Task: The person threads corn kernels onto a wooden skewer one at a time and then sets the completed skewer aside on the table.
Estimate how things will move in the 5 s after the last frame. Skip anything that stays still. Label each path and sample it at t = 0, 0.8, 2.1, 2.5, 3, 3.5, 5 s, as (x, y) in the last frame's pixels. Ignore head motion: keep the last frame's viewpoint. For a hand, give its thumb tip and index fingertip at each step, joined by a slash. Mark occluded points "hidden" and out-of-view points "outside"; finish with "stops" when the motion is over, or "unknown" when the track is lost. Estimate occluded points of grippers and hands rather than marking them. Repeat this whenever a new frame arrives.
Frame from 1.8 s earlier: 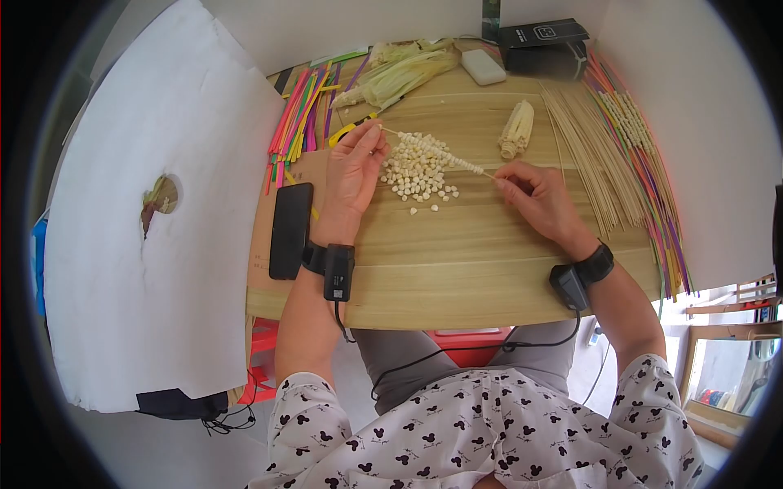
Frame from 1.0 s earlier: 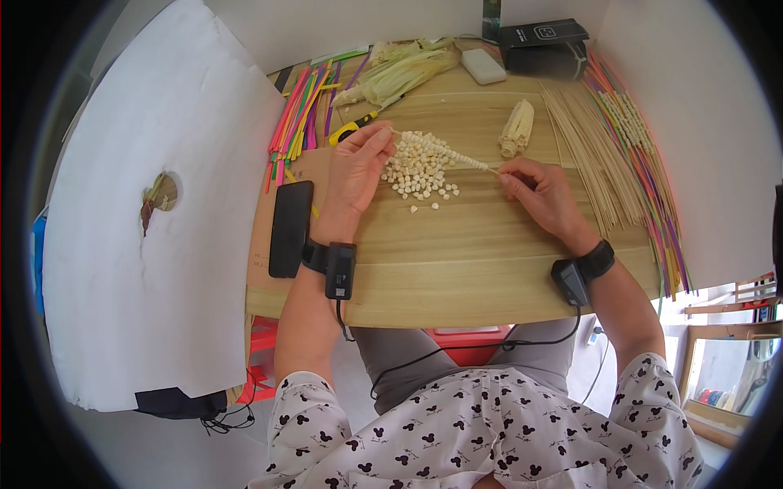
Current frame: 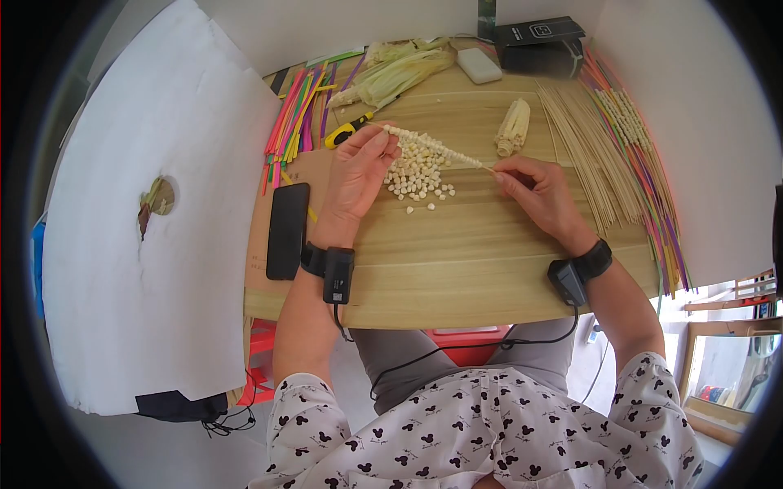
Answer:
wooden skewer with corn kernels: (432, 144) (434, 143) (433, 143) (432, 144) (456, 124) (450, 137) hidden
left hand: (377, 138)/(385, 125) (375, 139)/(386, 124) (373, 142)/(383, 125) (380, 137)/(389, 129) (419, 158)/(421, 155) (442, 200)/(440, 193) (367, 133)/(371, 122)
right hand: (500, 178)/(498, 173) (503, 177)/(500, 169) (503, 175)/(502, 166) (500, 179)/(499, 171) (514, 164)/(512, 163) (510, 168)/(509, 168) unknown

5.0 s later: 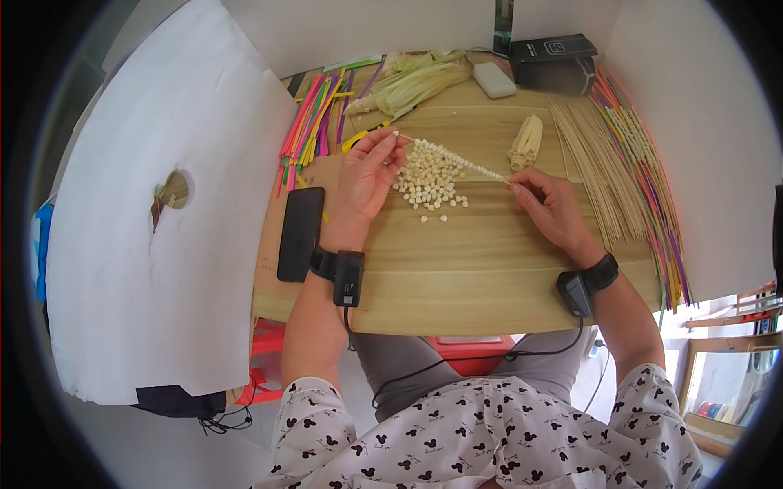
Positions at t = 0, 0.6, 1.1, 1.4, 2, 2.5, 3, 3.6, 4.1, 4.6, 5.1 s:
pale corn kernel: (396, 133) (396, 136) (397, 136) (396, 136) (397, 135) (398, 136) (401, 136) (401, 137) (403, 138) (410, 140) (413, 143)
left hand: (387, 142)/(392, 130) (386, 140)/(390, 133) (388, 142)/(393, 134) (387, 142)/(392, 133) (388, 141)/(397, 132) (390, 143)/(394, 134) (394, 146)/(395, 136) (389, 140)/(398, 132) (394, 143)/(400, 134) (400, 146)/(406, 137) (406, 149)/(408, 142)

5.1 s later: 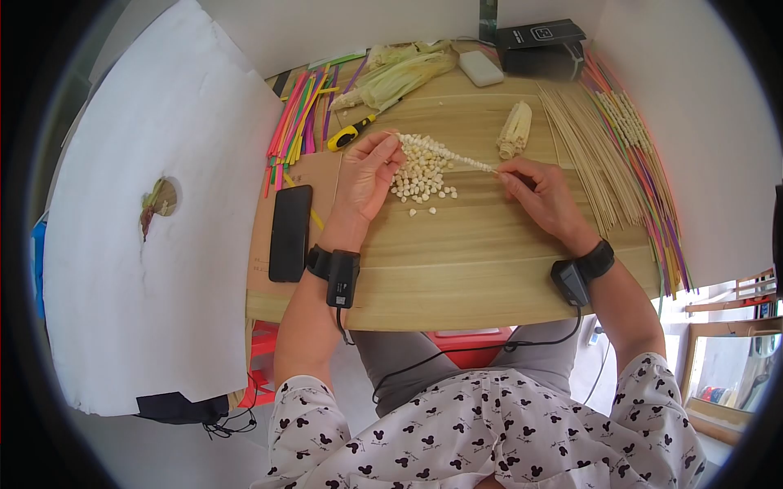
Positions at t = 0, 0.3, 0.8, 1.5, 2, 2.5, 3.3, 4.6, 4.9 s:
wooden skewer with corn kernels: (443, 152) (441, 153) (457, 130) (454, 134) (442, 149) (443, 152) hidden hidden (444, 152)
left hand: (390, 141)/(392, 134) (390, 142)/(392, 135) (431, 169)/(434, 164) (445, 187)/(445, 181) (371, 135)/(378, 130) (375, 136)/(382, 130) stops
right hand: (505, 179)/(502, 176) (505, 180)/(503, 176) (517, 166)/(515, 166) (514, 170)/(515, 168) (506, 179)/(507, 177) (503, 180)/(504, 180) unknown

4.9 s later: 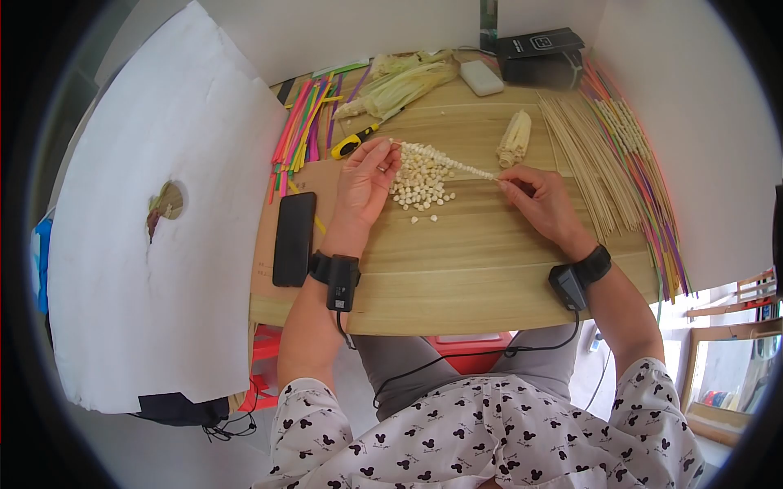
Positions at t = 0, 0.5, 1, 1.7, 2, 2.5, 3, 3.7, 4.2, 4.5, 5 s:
pale corn kernel: (391, 141) (391, 143) (392, 144) (389, 146) (392, 147) (394, 147) (396, 147) (400, 149) (404, 151) stops
left hand: (380, 147)/(385, 140) (380, 146)/(385, 139) (384, 146)/(386, 141) (379, 144)/(388, 141) (382, 145)/(390, 141) (385, 149)/(392, 139) (388, 148)/(394, 140) (392, 150)/(398, 142) (395, 152)/(401, 144) stops

